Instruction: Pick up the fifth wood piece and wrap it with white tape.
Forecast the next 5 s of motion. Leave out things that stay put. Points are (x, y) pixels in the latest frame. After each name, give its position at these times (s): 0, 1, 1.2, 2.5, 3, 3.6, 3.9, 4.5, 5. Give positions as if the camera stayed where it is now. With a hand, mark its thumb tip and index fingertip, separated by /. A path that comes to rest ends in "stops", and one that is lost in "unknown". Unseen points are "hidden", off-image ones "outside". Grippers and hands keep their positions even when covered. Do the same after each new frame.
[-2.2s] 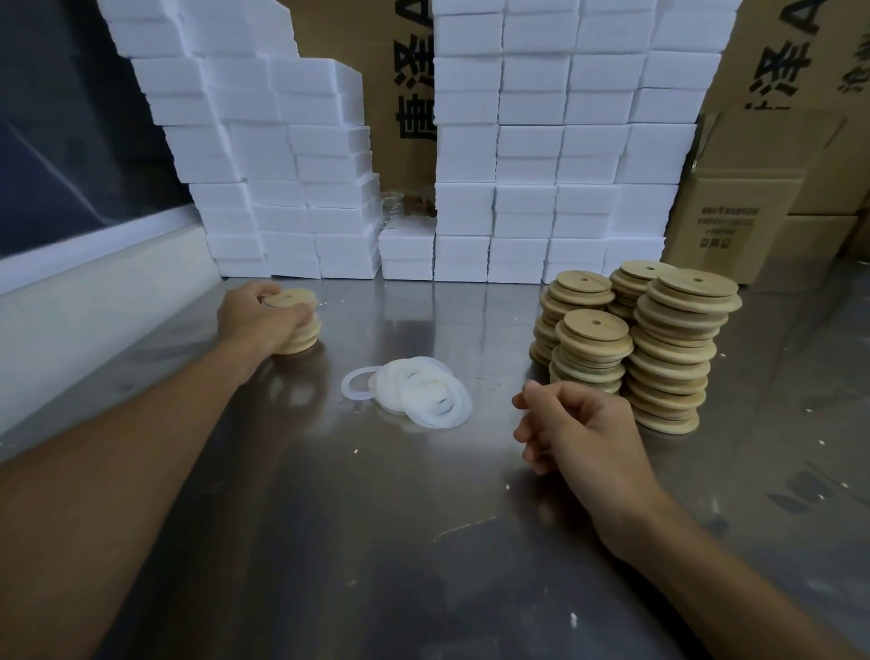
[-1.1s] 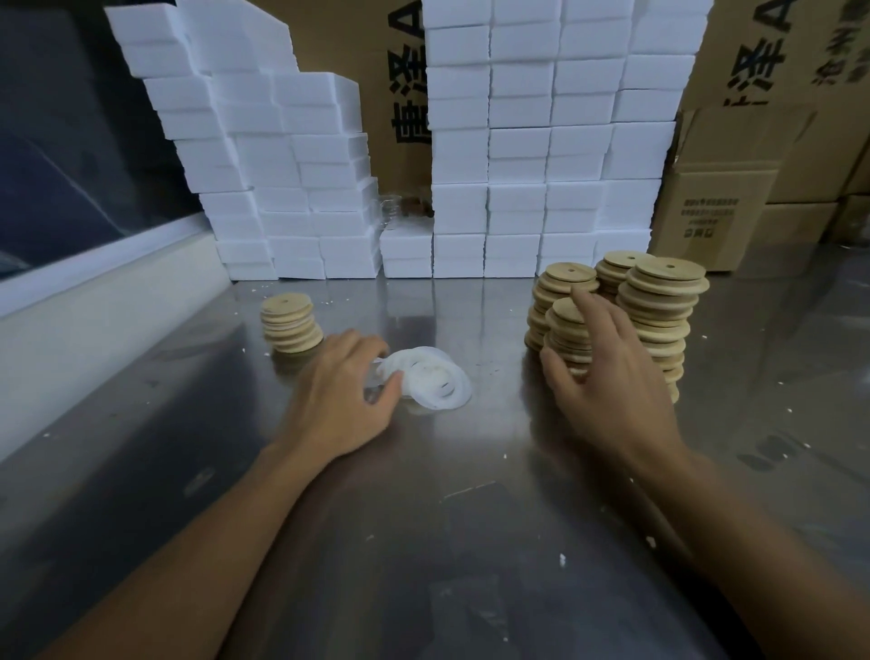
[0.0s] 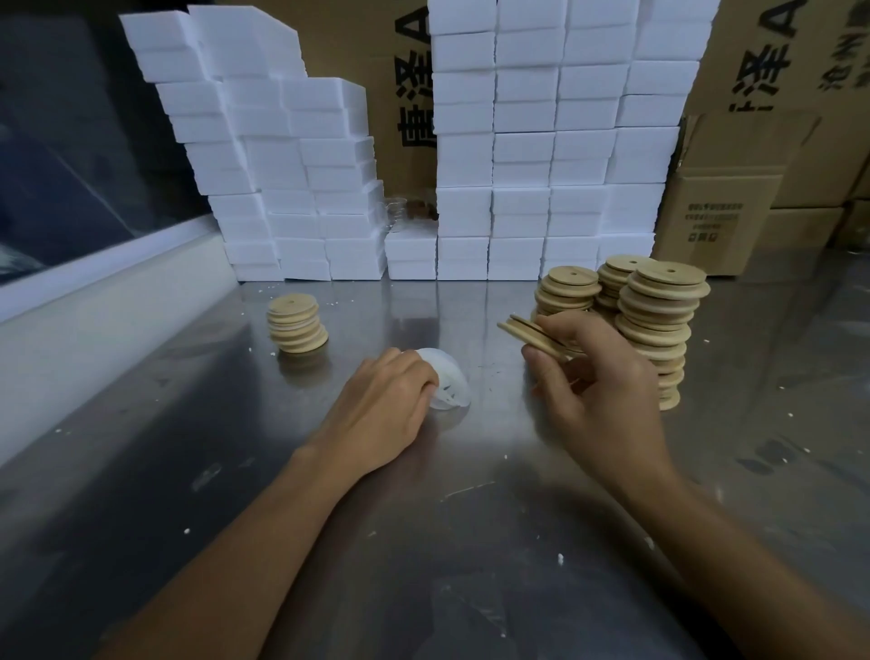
round wooden lid with hole: (538, 337) (528, 353) (524, 356) (465, 392) (477, 388) stops
translucent white ring: (443, 386) (440, 396) (434, 399) (542, 354) (477, 404) (480, 401) stops
left hand: (428, 383)/(429, 387) (421, 398)/(435, 395) (418, 398)/(428, 399) (456, 370)/(450, 347) (464, 353)/(474, 356) (473, 364)/(483, 361) (473, 365)/(473, 365) (460, 369)/(452, 377) (459, 370)/(449, 371)
right hand: (532, 349)/(537, 326) (518, 363)/(525, 341) (517, 367)/(521, 340) (539, 339)/(532, 339) (496, 370)/(494, 378) (501, 368)/(498, 372) (499, 370)/(496, 374) (512, 384)/(503, 382) (510, 390)/(509, 396)

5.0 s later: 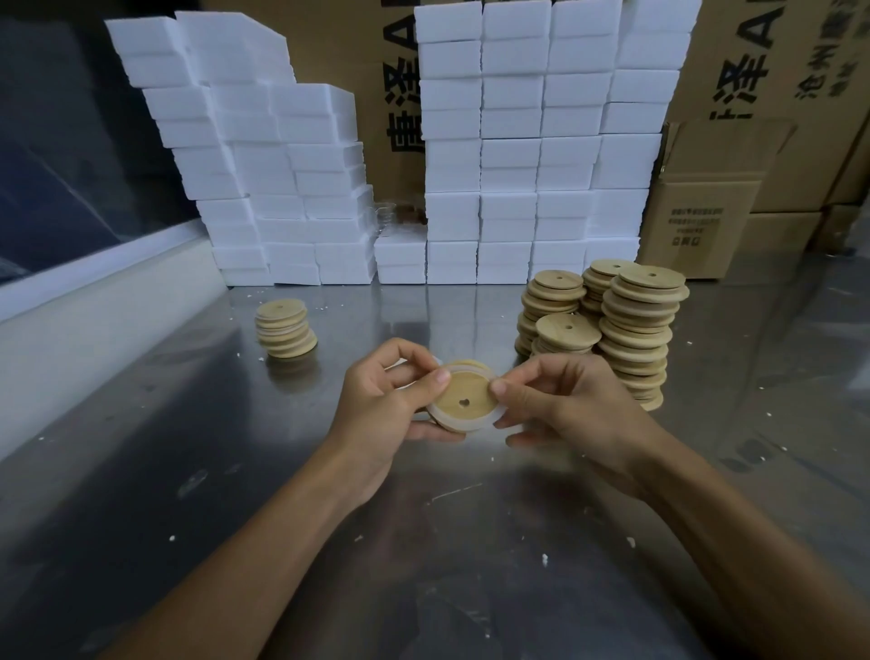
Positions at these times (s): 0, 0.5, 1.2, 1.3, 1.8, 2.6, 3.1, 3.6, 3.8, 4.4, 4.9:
round wooden lid with hole: (465, 397) (458, 403) (443, 386) (441, 384) (448, 380) (447, 389) (449, 376) (462, 401) (457, 397) (453, 382) (453, 380)
translucent white ring: (465, 399) (460, 399) (446, 383) (444, 383) (449, 377) (449, 390) (450, 376) (463, 401) (459, 397) (453, 382) (455, 380)
left hand: (445, 374)/(435, 375) (448, 374)/(462, 350) (438, 354)/(448, 335) (435, 353)/(446, 339) (437, 356)/(438, 338) (450, 361)/(462, 341) (448, 356)/(452, 336) (456, 384)/(460, 363) (449, 380)/(455, 360) (445, 375)/(439, 358) (443, 377)/(438, 358)
right hand: (495, 393)/(495, 399) (486, 391)/(486, 397) (482, 397)/(473, 405) (480, 400)/(474, 407) (479, 382)/(478, 391) (485, 387)/(480, 396) (483, 385)/(482, 398) (496, 383)/(492, 397) (497, 390)/(494, 400) (495, 382)/(488, 393) (495, 381)/(490, 391)

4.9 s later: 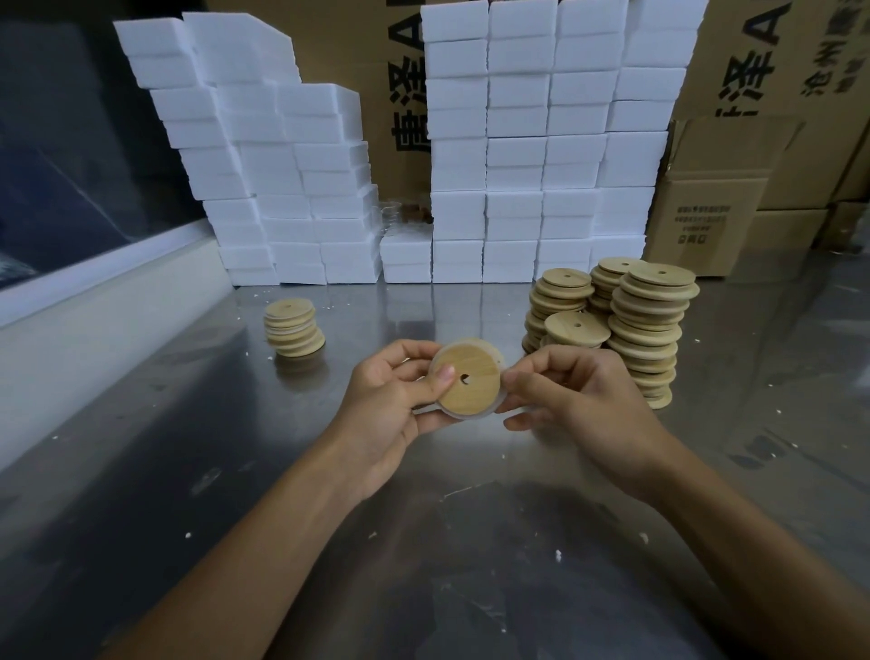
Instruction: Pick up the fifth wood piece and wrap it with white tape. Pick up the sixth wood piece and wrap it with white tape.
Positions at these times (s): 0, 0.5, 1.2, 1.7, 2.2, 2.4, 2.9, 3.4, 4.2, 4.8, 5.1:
round wooden lid with hole: (465, 378) (462, 373) (470, 393) (464, 378) (287, 294) (283, 295) (291, 297) stops
round wooden lid with hole: (576, 328) (576, 328) (576, 328) (576, 328) (576, 328) (576, 328) (576, 328) (576, 328) (571, 326) (462, 373) (463, 378)
left hand: (455, 375)/(449, 356) (456, 369)/(451, 344) (448, 369)/(447, 369) (493, 419)/(458, 348) (321, 300)/(285, 293) (311, 299)/(269, 285) (311, 310)/(257, 281) (316, 360)/(299, 367) (399, 385)/(384, 383) (459, 365)/(463, 354) (458, 364)/(464, 363)
right hand: (507, 379)/(502, 389) (498, 383)/(495, 396) (502, 382)/(497, 367) (505, 372)/(503, 360) (513, 381)/(507, 387) (514, 381)/(509, 388) (511, 380)/(505, 394) (514, 372)/(513, 375) (591, 339)/(581, 326) (496, 365)/(479, 362) (486, 369)/(486, 347)

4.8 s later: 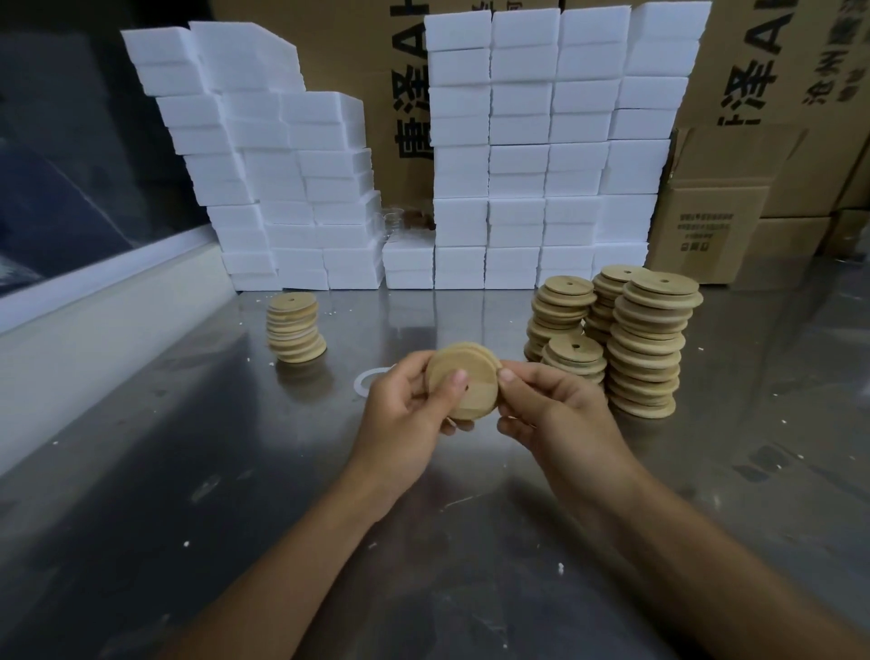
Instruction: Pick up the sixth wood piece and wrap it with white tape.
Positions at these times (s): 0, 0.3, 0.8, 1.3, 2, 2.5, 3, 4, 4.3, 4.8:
round wooden lid with hole: (464, 381) (465, 386) (517, 380) (519, 380) (506, 385) (471, 402) (474, 399) (461, 413) (454, 412) (448, 408)
translucent white ring: (431, 392) (431, 392) (431, 392) (434, 389) (427, 391) (475, 418) (473, 416) (464, 416) (460, 413) (454, 411)
left hand: (460, 373)/(464, 362) (459, 373)/(465, 371) (441, 413)/(450, 418) (404, 401)/(412, 402) (406, 372)/(419, 374) (453, 393)/(458, 396) (458, 380)/(454, 360) (446, 369)/(452, 372) (444, 369)/(449, 372) (438, 366)/(443, 370)
right hand: (497, 374)/(480, 370) (487, 378)/(487, 355) (535, 373)/(523, 352) (538, 372)/(527, 352) (523, 375)/(528, 356) (509, 383)/(482, 400) (496, 386)/(497, 390) (491, 389)/(489, 397) (482, 393)/(477, 410) (480, 397)/(474, 413)

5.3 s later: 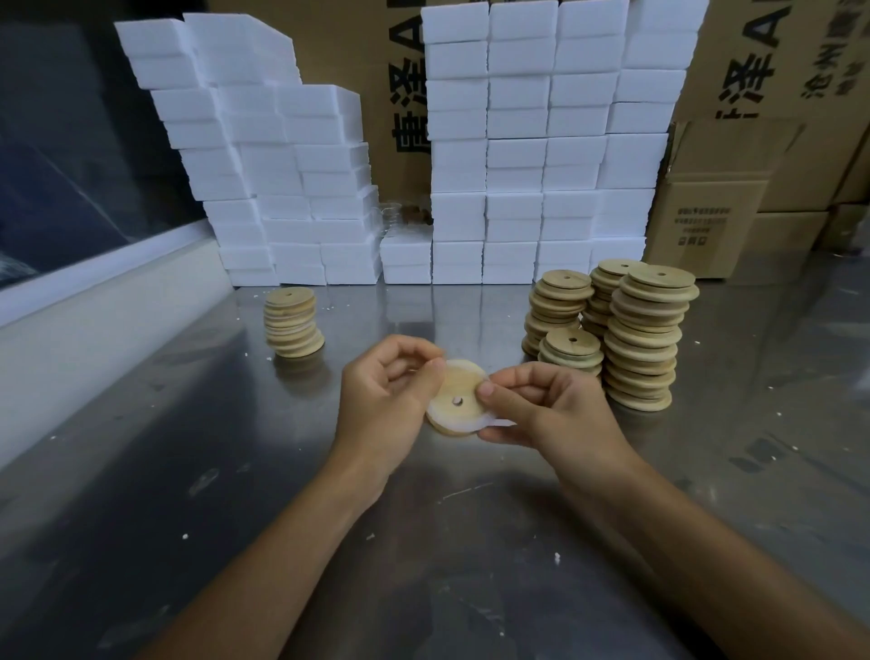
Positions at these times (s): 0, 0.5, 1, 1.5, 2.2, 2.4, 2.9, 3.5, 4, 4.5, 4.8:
round wooden lid with hole: (457, 399) (464, 416) (462, 406) (464, 394) (463, 415) (459, 407) (457, 399) (458, 396) (458, 408) stops
translucent white ring: (461, 397) (465, 418) (462, 408) (464, 398) (464, 417) (462, 407) (459, 399) (461, 396) (456, 406) (459, 407) (463, 413)
left hand: (437, 364)/(441, 361) (462, 396)/(455, 387) (459, 393)/(449, 383) (453, 385)/(445, 370) (468, 396)/(473, 388) (462, 387)/(463, 376) (458, 383)/(464, 363) (455, 374)/(445, 365) (465, 389)/(460, 377) (464, 394)/(459, 377) (473, 400)/(465, 380)
right hand: (479, 393)/(480, 395) (485, 400)/(483, 399) (479, 394)/(483, 394) (499, 399)/(499, 401) (491, 405)/(489, 406) (485, 403)/(487, 400) (498, 410)/(494, 410) (491, 391)/(490, 399) (480, 398)/(488, 401) (497, 396)/(496, 407) (497, 414)/(498, 412)

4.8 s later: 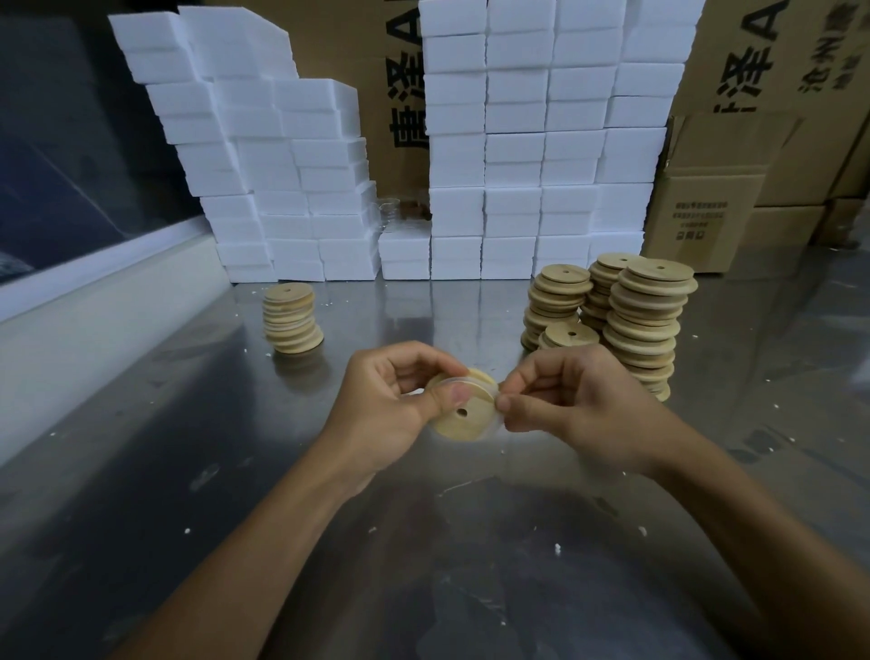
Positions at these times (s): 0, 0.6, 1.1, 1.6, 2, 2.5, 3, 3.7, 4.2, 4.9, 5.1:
round wooden lid with hole: (462, 407) (472, 394) (466, 398) (461, 385) (470, 385) (485, 372) (481, 372) (473, 376) (298, 278) (287, 282) (288, 281)
translucent white ring: (464, 407) (472, 389) (466, 394) (461, 384) (470, 384) (485, 372) (481, 372) (472, 380) hidden hidden hidden
left hand: (473, 393)/(465, 374) (471, 384)/(459, 362) (472, 385)/(465, 361) (452, 362)/(442, 357) (446, 363)/(447, 365) (453, 357)/(460, 368) (455, 375)/(449, 386) (502, 425)/(461, 337) (333, 279)/(289, 277) (313, 283)/(284, 277) (328, 297)/(279, 256)
right hand: (497, 408)/(498, 405) (503, 377)/(497, 382) (500, 377)/(496, 385) (498, 381)/(495, 391) (479, 392)/(477, 369) (502, 370)/(492, 351) (501, 371)/(492, 356) (497, 366)/(486, 363) (505, 370)/(495, 387) (496, 376)/(494, 411) (496, 378)/(494, 408)

